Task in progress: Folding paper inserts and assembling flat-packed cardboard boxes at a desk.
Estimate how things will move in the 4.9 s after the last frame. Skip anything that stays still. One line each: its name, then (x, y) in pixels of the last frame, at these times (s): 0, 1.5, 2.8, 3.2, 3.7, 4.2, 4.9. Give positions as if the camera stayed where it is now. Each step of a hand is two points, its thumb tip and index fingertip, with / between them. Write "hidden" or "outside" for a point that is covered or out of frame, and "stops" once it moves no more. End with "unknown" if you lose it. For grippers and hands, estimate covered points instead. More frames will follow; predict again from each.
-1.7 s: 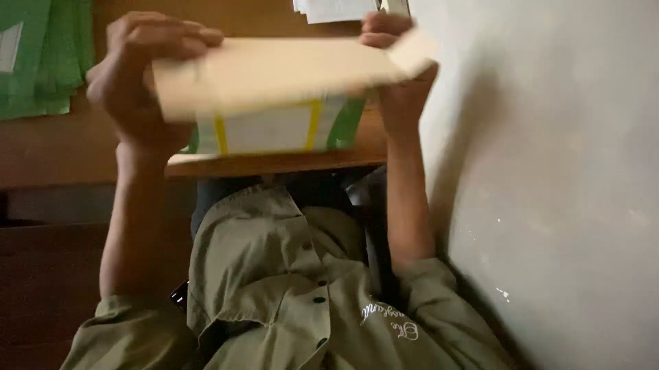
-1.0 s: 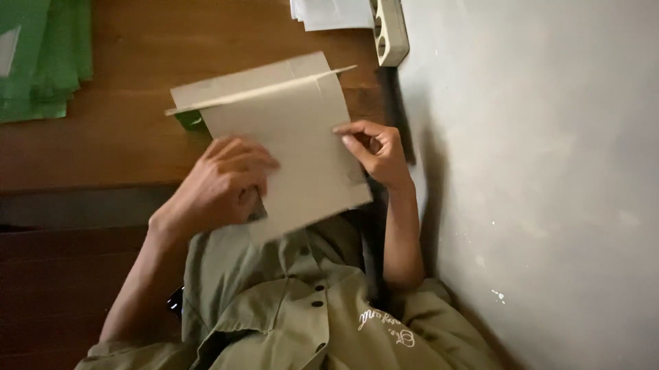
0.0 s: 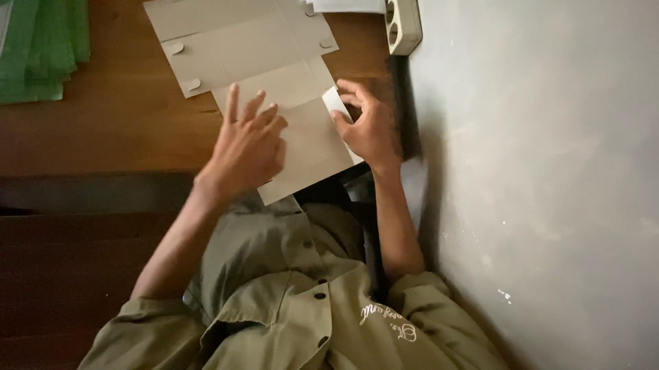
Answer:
green patterned cardboard box blank: (266, 84) (269, 78) (269, 83) (273, 92) (289, 98) (289, 144) (285, 144)
left hand: (279, 144)/(284, 128) (316, 150)/(310, 108) (262, 144)/(284, 109) (231, 164)/(233, 156) (227, 167)/(241, 158) (231, 89)/(228, 74) (302, 114)/(281, 59)
right hand: (333, 115)/(337, 84) (320, 130)/(328, 77) (343, 136)/(310, 109) (343, 132)/(330, 131) (370, 88)/(384, 100) (335, 67)/(337, 73) (323, 80)/(321, 77)

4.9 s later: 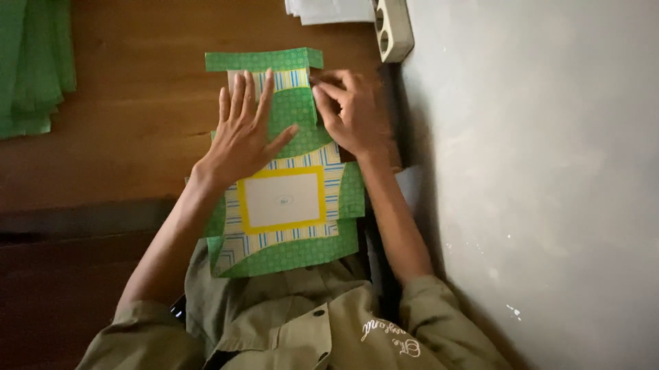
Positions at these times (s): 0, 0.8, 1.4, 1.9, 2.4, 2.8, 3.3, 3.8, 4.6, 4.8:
left hand: (296, 128)/(271, 73) (300, 140)/(298, 97) (302, 141)/(299, 97) (301, 142)/(298, 97) (300, 141)/(297, 97) (299, 141)/(298, 99) (235, 102)/(214, 53) (237, 120)/(206, 52) (230, 70)/(218, 31) (232, 95)/(224, 43)
right hand: (315, 93)/(313, 89) (312, 106)/(322, 61) (314, 75)/(320, 46) (306, 112)/(320, 49) (305, 106)/(318, 51) (308, 74)/(321, 56) (263, 105)/(232, 74) (241, 111)/(231, 81) (241, 111)/(238, 76) (241, 111)/(240, 75)

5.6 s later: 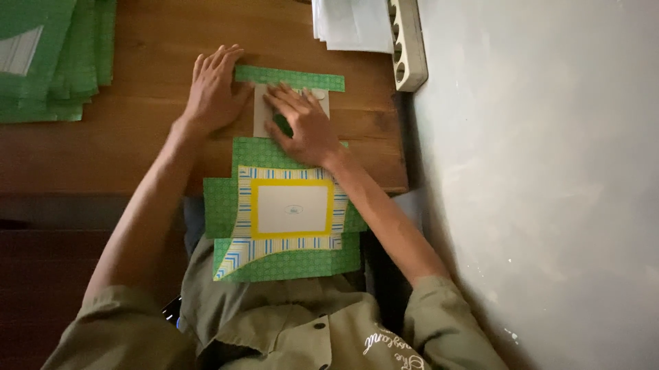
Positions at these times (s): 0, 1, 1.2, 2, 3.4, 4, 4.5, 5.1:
green patterned cardboard box blank: (291, 170) (292, 177) (303, 141) (276, 145) (268, 138) stops
left hand: (249, 87)/(243, 52) (260, 135)/(262, 105) (232, 97)/(221, 55) (237, 190)/(254, 192) (302, 188)/(300, 139) (304, 189)/(304, 138) (303, 188)/(310, 147) (303, 185)/(309, 146)
right hand: (264, 123)/(264, 94) (336, 121)/(340, 121) (358, 82)/(358, 79) (344, 171)/(335, 180) (335, 158)/(329, 153) (316, 155)/(317, 152) (307, 148)/(319, 106) (307, 122)/(316, 92)

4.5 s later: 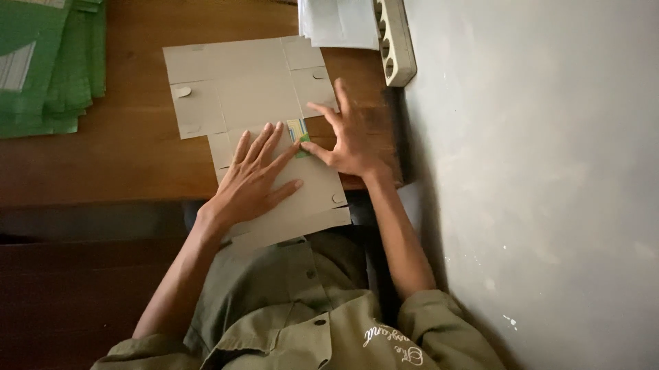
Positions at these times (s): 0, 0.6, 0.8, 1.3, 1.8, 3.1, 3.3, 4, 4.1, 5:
left hand: (298, 185)/(303, 144) (298, 183)/(302, 144) (299, 183)/(303, 144) (299, 183)/(303, 143) (300, 184)/(302, 145) (261, 182)/(236, 138) (254, 167)/(233, 131) (235, 158)/(223, 109) (240, 168)/(225, 110) (239, 140)/(220, 103)
right hand: (300, 146)/(310, 104) (298, 120)/(306, 90) (300, 144)/(304, 100) (303, 145)/(304, 105) (299, 129)/(304, 101) (276, 162)/(258, 128) (256, 166)/(248, 131) (256, 165)/(245, 139) stops

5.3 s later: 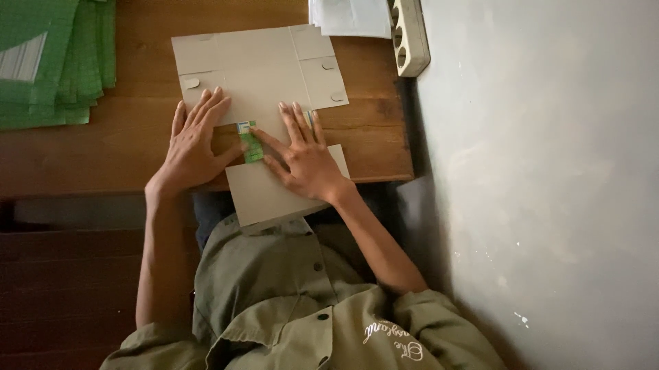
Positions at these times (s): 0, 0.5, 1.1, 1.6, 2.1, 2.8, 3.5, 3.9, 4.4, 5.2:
green patterned cardboard box blank: (271, 124) (270, 126) (272, 123) (262, 125) (270, 106) (274, 92) (263, 93) (279, 125) (282, 130) (281, 124)
left hand: (247, 151)/(230, 98) (242, 142)/(232, 97) (235, 158)/(238, 133) (180, 127)/(159, 90) (229, 116)/(219, 96) (295, 146)/(279, 88) (291, 145)/(292, 99) (299, 156)/(308, 120) (301, 172)/(310, 138) (300, 170)/(308, 135)
right hand: (263, 158)/(252, 131) (265, 159)/(258, 127) (336, 132)/(314, 138) (357, 72)/(353, 62) (295, 96)/(309, 99) (306, 102)/(307, 90) (301, 111)/(298, 85) (318, 130)/(320, 104) (317, 130)/(326, 111) (315, 141)/(325, 108)

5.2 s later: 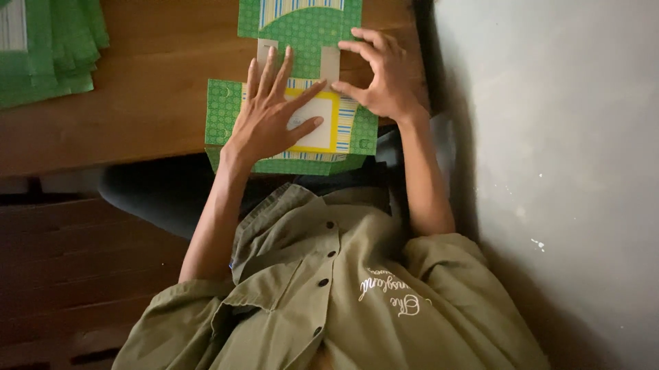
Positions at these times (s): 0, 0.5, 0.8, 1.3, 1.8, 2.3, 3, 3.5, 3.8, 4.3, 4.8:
green patterned cardboard box blank: (297, 70) (298, 70) (308, 77) stops
left hand: (322, 118)/(326, 79) (326, 123)/(328, 79) (309, 118)/(288, 56) (281, 100)/(269, 56) (270, 72)/(247, 23) (270, 69)/(246, 21) (277, 92)/(243, 41) (267, 66)/(236, 17) (288, 109)/(247, 47) (281, 95)/(245, 45) (271, 66)/(242, 28)
right hand: (333, 85)/(341, 46) (337, 68)/(340, 50) (306, 91)/(301, 52) (298, 92)/(287, 61) (291, 103)/(279, 71) stops

